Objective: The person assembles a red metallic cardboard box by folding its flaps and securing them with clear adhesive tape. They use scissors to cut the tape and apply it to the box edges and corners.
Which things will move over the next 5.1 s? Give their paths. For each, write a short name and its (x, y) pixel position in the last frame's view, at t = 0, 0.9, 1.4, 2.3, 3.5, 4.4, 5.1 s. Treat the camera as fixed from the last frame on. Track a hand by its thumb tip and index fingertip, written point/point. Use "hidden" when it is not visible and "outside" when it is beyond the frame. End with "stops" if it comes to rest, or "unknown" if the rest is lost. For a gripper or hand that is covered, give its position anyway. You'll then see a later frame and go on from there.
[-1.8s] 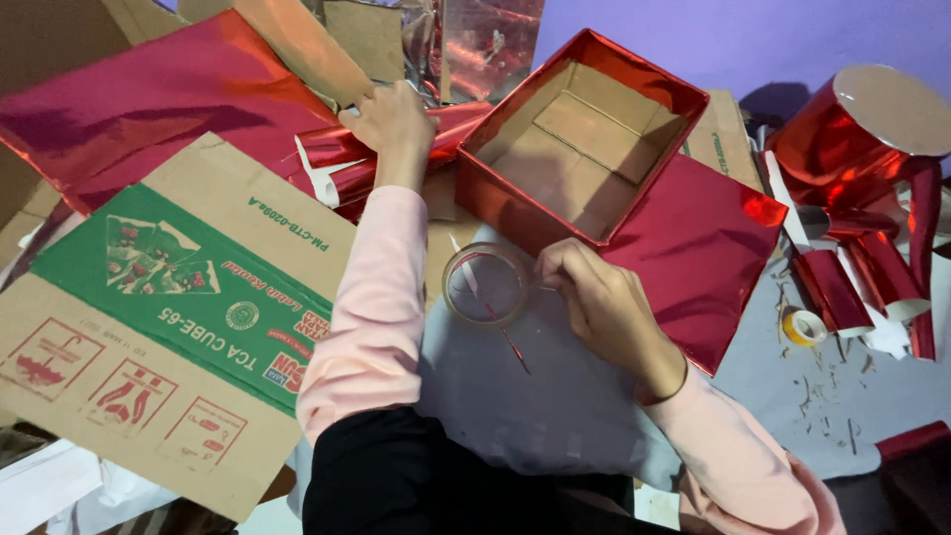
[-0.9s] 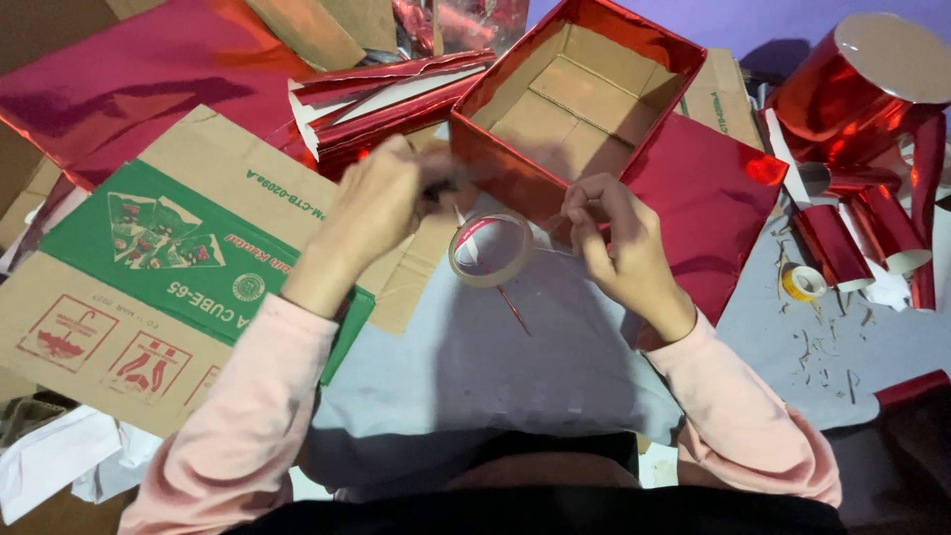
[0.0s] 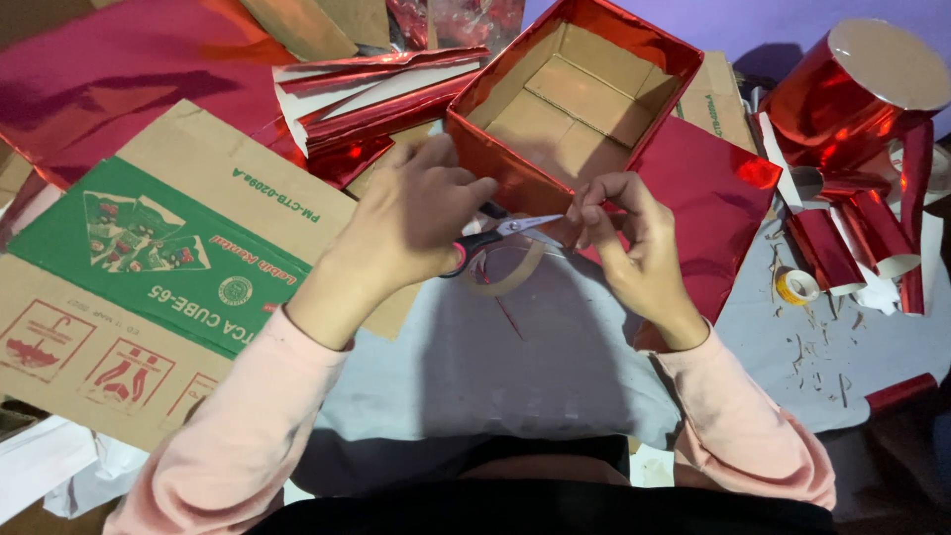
clear tape roll: (505, 259) (506, 263) (503, 258) (507, 266) (537, 232) (536, 241) (559, 245)
pink and black scissors: (495, 235) (505, 226) (475, 215) (521, 220) (515, 208) (504, 213) (501, 199)
left hand: (454, 249)/(471, 208) (469, 202)/(470, 209) (456, 243)/(465, 208) (509, 244)/(531, 224) (565, 281)/(522, 228) (491, 280)/(490, 208) (459, 201)/(470, 210)
right hand: (586, 204)/(584, 205) (597, 196)/(587, 198) (593, 189)/(581, 192) (590, 192)/(583, 194) (556, 214)/(560, 213) (585, 198)/(591, 202) (600, 192)/(604, 196)

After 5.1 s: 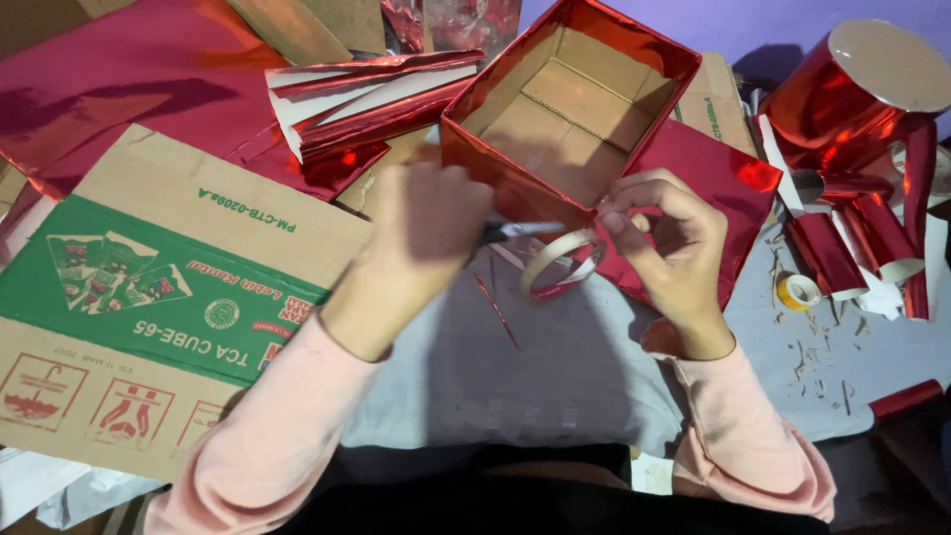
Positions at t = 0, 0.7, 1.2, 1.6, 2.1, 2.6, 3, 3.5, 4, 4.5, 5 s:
clear tape roll: (562, 263) (565, 245) (577, 228) (584, 221) (576, 241) (569, 236) (401, 204) stops
pink and black scissors: (502, 230) (387, 200) stops
red metallic box with flap: (572, 110) (572, 110) (572, 110) (572, 110) (569, 116) (569, 114) (561, 112) (554, 113) (550, 99) stops
piece of clear tape: hidden hidden (598, 203) (637, 170) hidden hidden hidden hidden (539, 227) (544, 217) (545, 214)
left hand: (457, 213)/(468, 222) (462, 179)/(428, 161) (578, 206)/(572, 209) (559, 193)/(551, 200) (569, 260)/(559, 211) (547, 265)/(548, 258) (457, 193)/(445, 181) (533, 223)/(539, 210) (533, 221)/(537, 214) (537, 226)/(539, 220) (546, 218)/(542, 211)
right hand: (602, 207)/(607, 210) (604, 203)/(605, 198) (622, 192)/(604, 188) (651, 166)/(634, 167) (767, 209)/(813, 182) (823, 209)/(855, 171) (616, 172)/(694, 84) (634, 182)/(716, 88) (541, 236)/(615, 143) (537, 230)/(625, 122) (531, 236)/(615, 118)

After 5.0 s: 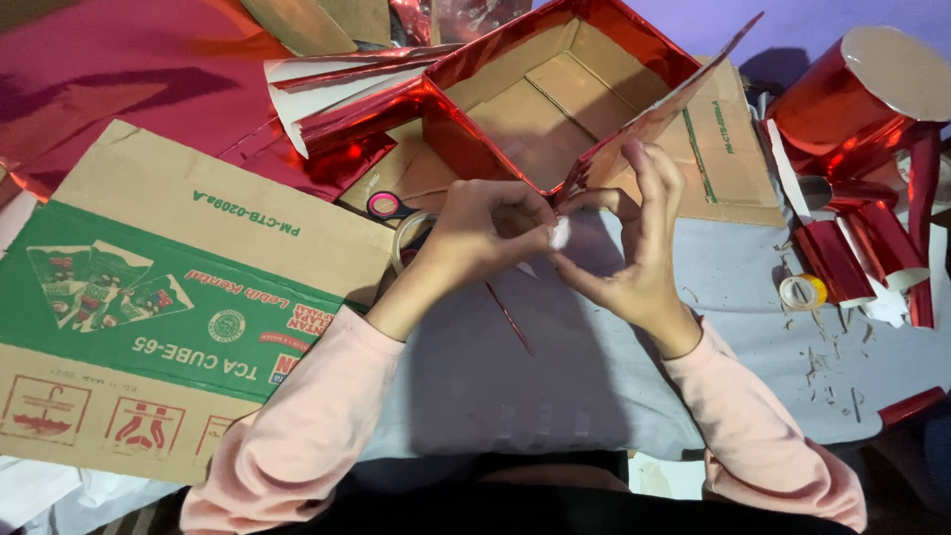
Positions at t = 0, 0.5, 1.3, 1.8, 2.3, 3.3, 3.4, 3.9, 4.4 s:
piece of clear tape: (559, 233) (561, 226) (563, 225) (564, 226) (565, 228) (536, 224) (534, 225) (528, 209) (530, 198)
left hand: (559, 236)/(554, 227) (544, 229)/(546, 218) (555, 225)/(550, 221) (551, 230)/(555, 222) (571, 245)/(551, 230) (522, 210)/(501, 198) (517, 205)/(503, 198) (522, 195)/(508, 187) (520, 194)/(521, 159)
right hand: (544, 254)/(636, 143) (567, 227)/(627, 132) (553, 233)/(612, 138) (564, 225)/(615, 140) (559, 231)/(621, 139) (549, 207)/(605, 135) (545, 206)/(602, 135) (527, 205)/(604, 128) (536, 194)/(593, 126)

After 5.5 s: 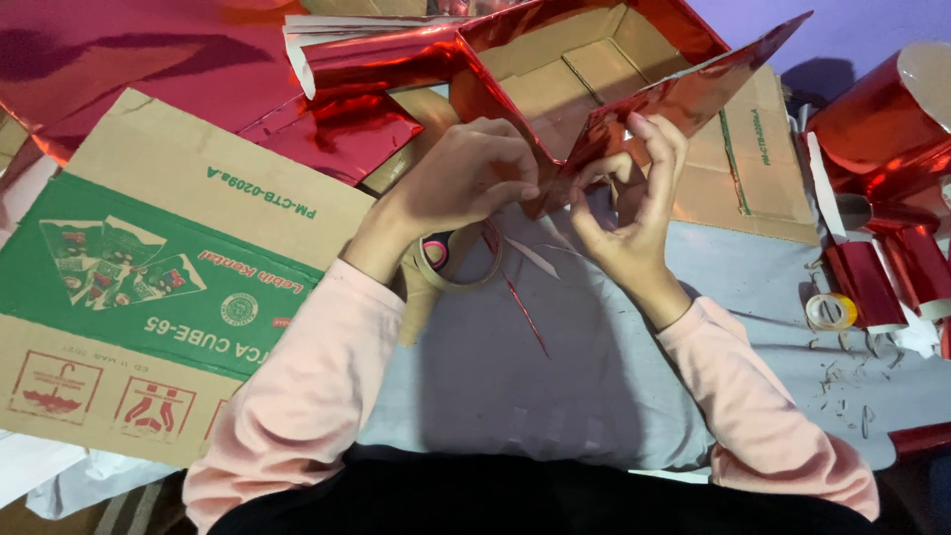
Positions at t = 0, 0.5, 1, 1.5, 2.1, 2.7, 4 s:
piece of clear tape: (554, 195) (548, 189) (544, 179) (545, 173) (556, 165) (573, 169) (573, 166)
left hand: (535, 193)/(529, 189) (527, 172)/(521, 170) (524, 167)/(515, 159) (522, 156)/(515, 143) (555, 171)/(550, 146) (562, 173)/(542, 156) (564, 185)/(564, 165)
right hand: (572, 187)/(636, 118) (569, 186)/(629, 123) (565, 177)/(622, 117) (561, 170)/(622, 108) (558, 169)/(620, 108) (578, 170)/(635, 110) (580, 172)/(587, 159)

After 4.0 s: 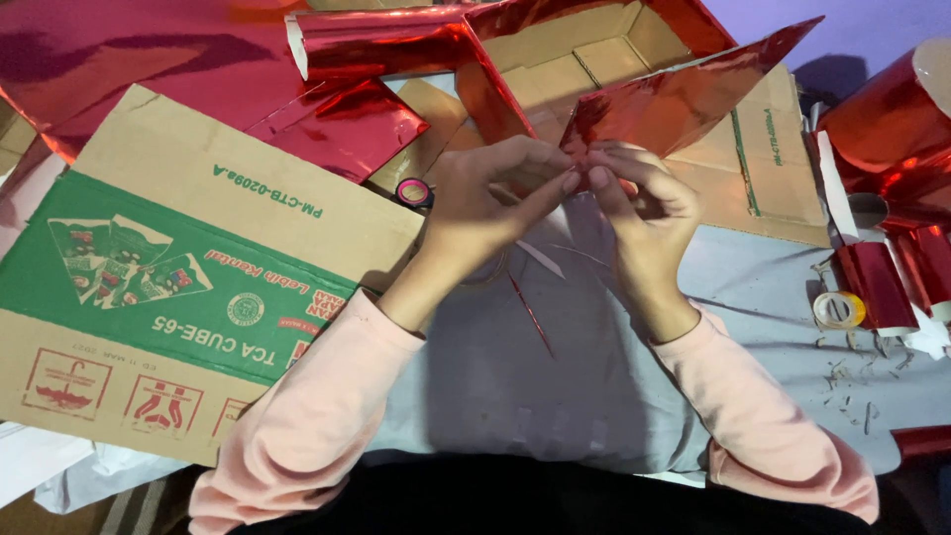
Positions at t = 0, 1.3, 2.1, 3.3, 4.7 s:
red metallic box with flap: (602, 82) (595, 84) (601, 86) (613, 75) (643, 90)
piece of clear tape: (581, 166) (533, 197) (530, 189) hidden hidden
left hand: (573, 185)/(573, 166) (514, 189)/(521, 183) (518, 172)/(508, 167) (548, 188)/(495, 165) (508, 148)/(511, 129)
right hand: (588, 172)/(596, 159) (551, 201)/(560, 202) (551, 196)/(574, 204) (714, 124)/(799, 114) (733, 161)/(748, 132)

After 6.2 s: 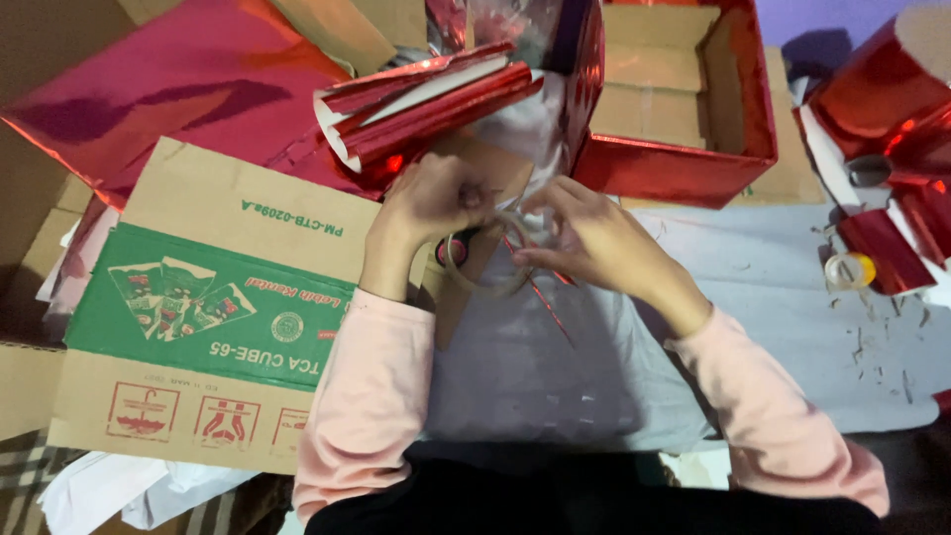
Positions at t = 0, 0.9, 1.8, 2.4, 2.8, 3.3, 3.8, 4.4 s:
clear tape roll: (487, 254) (515, 227) (534, 211) (535, 235) (532, 221) hidden hidden hidden
left hand: (484, 214)/(482, 207) (509, 186)/(516, 170) (523, 183)/(532, 161) (542, 194)/(523, 203) (556, 187)/(522, 200) (549, 215)/(578, 204) (564, 214)/(567, 212) (557, 211)/(580, 204)
right hand: (520, 261)/(524, 211) (553, 204)/(553, 193) (547, 216)/(558, 192) (539, 229)/(547, 222) (553, 217)/(581, 209) (570, 202)/(590, 218) (581, 193)/(600, 222) (581, 193)/(598, 224)

